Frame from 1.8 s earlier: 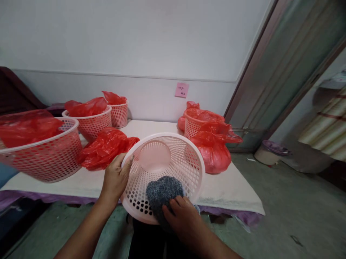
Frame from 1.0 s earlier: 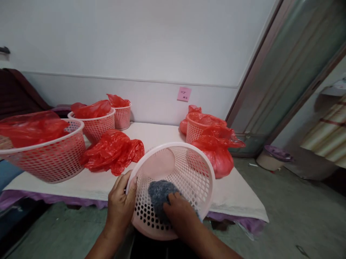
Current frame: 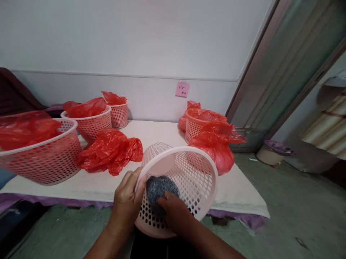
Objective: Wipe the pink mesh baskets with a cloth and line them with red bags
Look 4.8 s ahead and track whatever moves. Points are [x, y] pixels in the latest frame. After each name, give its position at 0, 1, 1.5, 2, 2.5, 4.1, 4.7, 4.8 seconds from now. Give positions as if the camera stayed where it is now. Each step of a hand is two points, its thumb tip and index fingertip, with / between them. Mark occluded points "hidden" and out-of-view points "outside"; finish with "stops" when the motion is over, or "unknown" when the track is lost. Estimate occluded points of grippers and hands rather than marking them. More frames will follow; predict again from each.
pink mesh basket: [176, 187] [165, 181] [162, 184] [156, 176] [169, 184] [178, 190] [175, 188] [174, 188]
blue-gray speckled cloth: [161, 191] [188, 174] [182, 188] [162, 202] [168, 201] [171, 204] [201, 186] [201, 187]
left hand: [144, 178]/[144, 168] [136, 164]/[138, 159] [129, 178]/[124, 171] [143, 209]/[141, 198] [135, 195]/[133, 186] [141, 181]/[144, 170] [142, 174]/[146, 166] [142, 172]/[146, 164]
right hand: [166, 210]/[161, 208] [209, 179]/[199, 163] [197, 195]/[191, 183] [167, 212]/[163, 205] [172, 211]/[165, 201] [183, 218]/[180, 225] [218, 194]/[212, 186] [220, 195]/[212, 183]

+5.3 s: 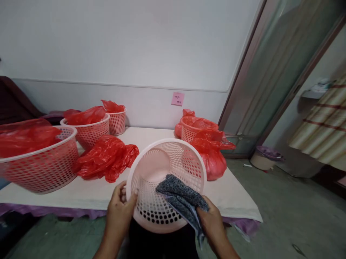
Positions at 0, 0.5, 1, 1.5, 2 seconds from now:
pink mesh basket: [165, 183] [174, 189] [167, 192] [167, 189] [168, 192]
blue-gray speckled cloth: [183, 199] [161, 215] [162, 188] [160, 196] [184, 171]
left hand: [138, 189]/[132, 182] [144, 197]/[138, 187] [134, 187]/[136, 178] [134, 183]/[136, 174] [137, 184]/[139, 175]
right hand: [195, 206]/[191, 200] [166, 222]/[161, 223] [173, 195]/[171, 195] [167, 211]/[165, 212] [197, 171]/[196, 172]

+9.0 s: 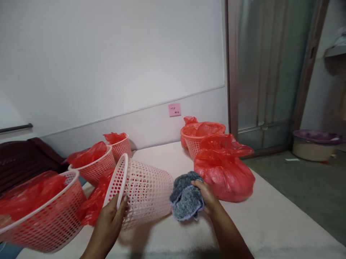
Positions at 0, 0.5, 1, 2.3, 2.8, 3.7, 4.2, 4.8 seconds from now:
pink mesh basket: [138, 193] [149, 199] [148, 196] hidden [155, 189] [149, 187] [147, 194] [144, 196]
blue-gray speckled cloth: [187, 196] [175, 193] [162, 189] [183, 184] [141, 197] [161, 184] [172, 188] [157, 195]
left hand: [128, 197]/[128, 203] [130, 191]/[130, 197] [144, 195]/[142, 192] unknown

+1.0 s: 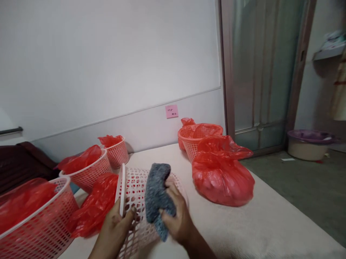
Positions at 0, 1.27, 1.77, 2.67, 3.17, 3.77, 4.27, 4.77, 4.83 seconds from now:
pink mesh basket: [143, 205] hidden [151, 196] [144, 195] [141, 203] [139, 206] [144, 207] [140, 210] [140, 210]
blue-gray speckled cloth: [158, 197] [182, 189] [136, 206] [158, 191] [169, 196] [153, 203] [175, 197] [158, 203] [167, 201]
right hand: [155, 216]/[150, 200] [182, 184]/[181, 176] [138, 234]/[135, 208] [156, 216]/[157, 189] [169, 200]/[167, 181] [155, 221]/[155, 198] [176, 193]/[175, 184] [157, 217]/[159, 194] [168, 204]/[169, 190]

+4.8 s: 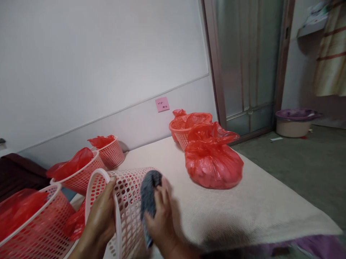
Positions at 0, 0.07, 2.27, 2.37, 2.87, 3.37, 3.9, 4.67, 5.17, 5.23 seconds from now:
pink mesh basket: [129, 207] [128, 207] [129, 198] [130, 201] [129, 198] [125, 202] [127, 194] [130, 194] [128, 198] [128, 197]
blue-gray speckled cloth: [149, 197] [159, 194] [149, 189] [166, 191] [133, 213] [147, 208] [146, 201] [161, 189] [158, 193] [142, 201]
left hand: [121, 180]/[128, 179] [121, 180]/[127, 180] [122, 201]/[122, 194] [124, 195]/[126, 190] [129, 177]/[136, 178] [129, 174]/[141, 175] [136, 170]/[149, 172] [141, 238]/[151, 216] [128, 218]/[126, 206] [131, 217]/[129, 206]
right hand: [150, 211]/[150, 189] [161, 197]/[161, 183] [153, 207]/[150, 186] [167, 189]/[167, 178] [132, 242]/[129, 212] [148, 210]/[148, 191] [137, 224]/[147, 189] [157, 197]/[158, 178] [157, 202]/[158, 184] [144, 224]/[144, 198]

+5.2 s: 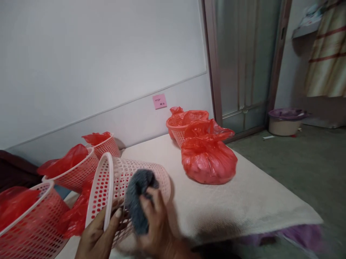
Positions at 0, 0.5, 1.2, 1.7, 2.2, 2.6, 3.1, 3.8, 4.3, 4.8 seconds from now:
pink mesh basket: [123, 193] [131, 195] [128, 204] [126, 192] [124, 197] [123, 196] [122, 198] [121, 201] [122, 204] [117, 198]
blue-gray speckled cloth: [138, 197] [170, 185] [167, 188] [133, 206] [154, 195] [166, 187] [171, 188] [163, 190] [155, 190] [126, 211]
left hand: [127, 213]/[124, 201] [118, 198]/[121, 199] [112, 184]/[118, 184] [120, 171]/[126, 172] [137, 179]/[149, 175] [133, 249]/[148, 227] unknown
right hand: [140, 219]/[140, 194] [170, 177]/[170, 171] [167, 181]/[168, 174] [121, 240]/[129, 204] [150, 204]/[153, 179] [159, 185]/[161, 174] [169, 177]/[169, 172] [161, 184]/[162, 176] [153, 194]/[154, 179] [119, 248]/[125, 206]

